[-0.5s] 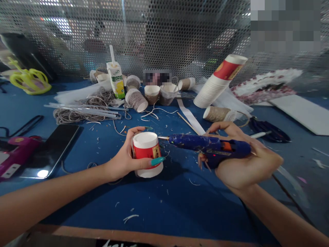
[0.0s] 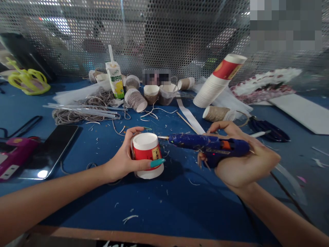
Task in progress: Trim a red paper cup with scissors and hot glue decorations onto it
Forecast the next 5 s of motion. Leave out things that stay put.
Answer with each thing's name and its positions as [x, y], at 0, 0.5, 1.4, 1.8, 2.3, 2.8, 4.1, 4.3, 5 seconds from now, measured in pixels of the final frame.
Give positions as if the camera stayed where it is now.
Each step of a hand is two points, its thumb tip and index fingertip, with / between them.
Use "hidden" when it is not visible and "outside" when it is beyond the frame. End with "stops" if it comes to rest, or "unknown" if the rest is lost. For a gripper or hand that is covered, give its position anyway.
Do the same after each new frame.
red paper cup: [148, 154] [145, 145] [139, 139] [139, 137] [145, 141] [145, 139] [149, 151] stops
blue hot glue gun: [211, 147] [194, 142] [174, 136] [177, 141] stops
left hand: [155, 163]/[143, 131] [153, 156]/[138, 129] [151, 148]/[133, 120] [149, 158]/[137, 118] [149, 161]/[138, 116] [151, 158]/[145, 130] [148, 170]/[151, 138] stops

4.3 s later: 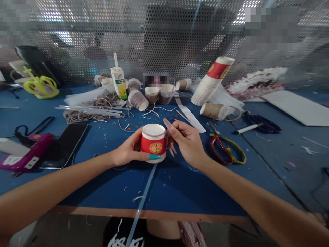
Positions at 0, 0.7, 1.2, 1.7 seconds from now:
right hand: [169, 126]/[172, 137] [176, 132]/[176, 144] [172, 127]/[174, 141] [169, 129]/[172, 140]

